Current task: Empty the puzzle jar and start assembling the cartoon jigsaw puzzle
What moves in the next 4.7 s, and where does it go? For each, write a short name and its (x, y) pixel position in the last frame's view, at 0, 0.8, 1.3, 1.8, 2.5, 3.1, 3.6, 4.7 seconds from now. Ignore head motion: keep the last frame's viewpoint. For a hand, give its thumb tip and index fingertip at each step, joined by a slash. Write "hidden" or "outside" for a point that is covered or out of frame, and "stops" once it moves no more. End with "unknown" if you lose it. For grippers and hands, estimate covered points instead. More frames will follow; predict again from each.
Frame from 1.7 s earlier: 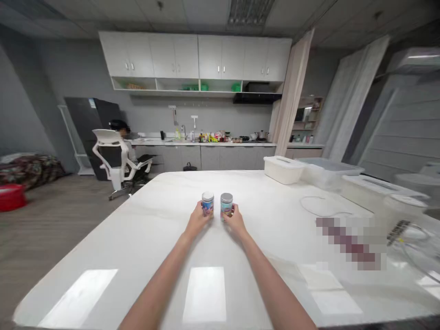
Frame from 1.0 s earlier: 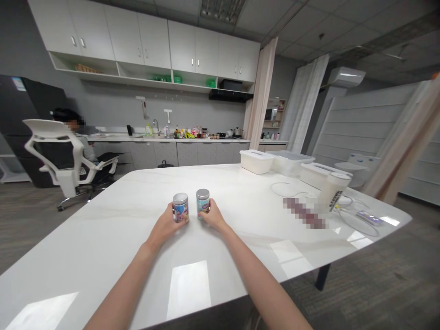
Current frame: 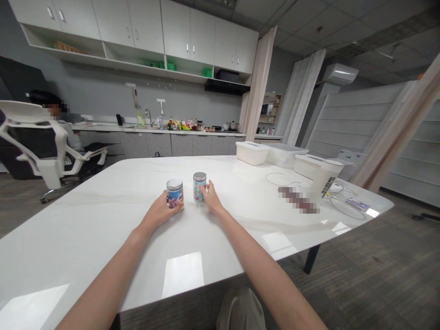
blue cartoon puzzle jar: (175, 194) (175, 196) (176, 197) (180, 198) (166, 193) (182, 198) (179, 197) (187, 203)
round silver jar lid: (175, 183) (174, 185) (176, 186) (179, 187) (165, 183) (183, 187) (186, 188) (194, 192)
left hand: (182, 205)/(175, 198) (182, 205)/(174, 199) (182, 206)/(176, 199) (183, 209)/(178, 200) (172, 202)/(162, 198) (190, 211)/(184, 197) (186, 208)/(182, 198) (188, 215)/(186, 206)
right hand: (201, 187)/(206, 181) (285, 200)/(301, 191) (290, 200)/(300, 191) unknown

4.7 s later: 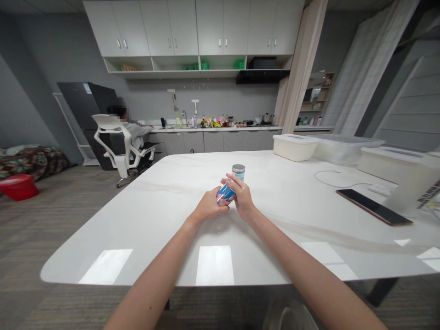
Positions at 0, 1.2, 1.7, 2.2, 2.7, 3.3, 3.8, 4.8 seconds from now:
blue cartoon puzzle jar: (225, 194) (217, 197) (209, 187) stops
round silver jar lid: (232, 184) (226, 179) (234, 183) (226, 197) (227, 201) (227, 200) (227, 201) (230, 198)
left hand: (227, 207)/(225, 198) (214, 204)/(225, 202) (213, 190)/(217, 190) (210, 187)/(211, 188) stops
right hand: (225, 181)/(226, 176) (232, 179)/(228, 174) (236, 178)/(231, 185) (229, 196)/(229, 202) (230, 194)/(231, 194) (229, 195)/(231, 194) (227, 194)/(227, 192) (226, 203)/(227, 189)

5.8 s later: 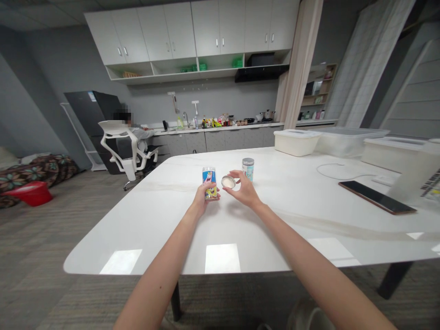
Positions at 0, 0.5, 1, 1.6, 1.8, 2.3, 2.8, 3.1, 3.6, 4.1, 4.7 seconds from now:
round silver jar lid: (229, 182) (227, 184) (226, 184) (232, 190) (235, 191) (235, 190) (236, 188) (234, 188) hidden hidden hidden
left hand: (215, 185)/(216, 186) (215, 185)/(215, 185) (215, 185)/(215, 186) (222, 189)/(214, 184) (222, 192)/(213, 183) (223, 193)/(216, 178) (220, 194)/(217, 178) (218, 193)/(212, 177) (214, 178)/(209, 179) (219, 187)/(212, 177) (204, 192)/(212, 180)
right hand: (224, 188)/(229, 174) (222, 190)/(226, 181) (222, 191)/(224, 183) (230, 194)/(231, 184) (233, 197)/(231, 184) (234, 191)/(230, 182) (235, 195)/(232, 194) (232, 188)/(229, 187) (230, 183)/(226, 187) (232, 181)/(225, 185) (231, 185)/(224, 190)

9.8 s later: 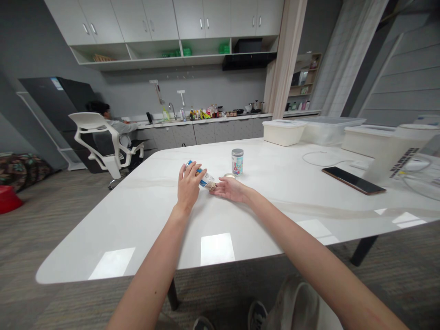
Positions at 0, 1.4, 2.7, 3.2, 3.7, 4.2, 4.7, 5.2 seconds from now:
blue cartoon puzzle jar: (201, 176) (205, 170) (222, 167) (232, 168) (245, 173) (226, 172) (234, 175) (245, 172)
pile of colorful jigsaw pieces: (212, 187) (210, 192) (211, 191) (214, 190) (215, 189) (215, 190) (204, 192) (204, 192)
left hand: (194, 179)/(208, 172) (199, 176)/(200, 165) (216, 194)/(206, 183) (203, 188)/(205, 183) (221, 195)/(220, 184) (215, 192)/(214, 185) (185, 185)/(189, 182) (173, 190)/(177, 183)
right hand: (218, 180)/(210, 186) (215, 180)/(213, 178) (218, 175)/(224, 170) (231, 178)/(233, 167) (246, 182)/(242, 168) (232, 180)/(226, 169) (238, 185)/(234, 172) (244, 181)/(244, 166)

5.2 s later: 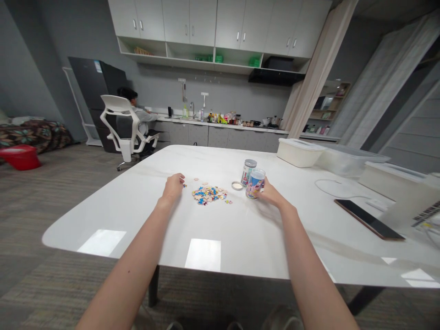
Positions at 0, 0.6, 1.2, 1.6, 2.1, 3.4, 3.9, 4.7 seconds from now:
left hand: (180, 185)/(185, 180) (200, 185)/(202, 189) (196, 185)/(201, 182) (191, 188)/(199, 181) (197, 190)/(202, 190) (197, 186)/(199, 186) (192, 182)/(195, 182) (194, 189)/(194, 191)
right hand: (251, 192)/(254, 178) (239, 179)/(238, 176) (225, 195)/(219, 194) (224, 196)/(219, 194) (226, 193)/(222, 192) (232, 192)/(228, 192) (231, 195)/(227, 197) (232, 194)/(226, 195)

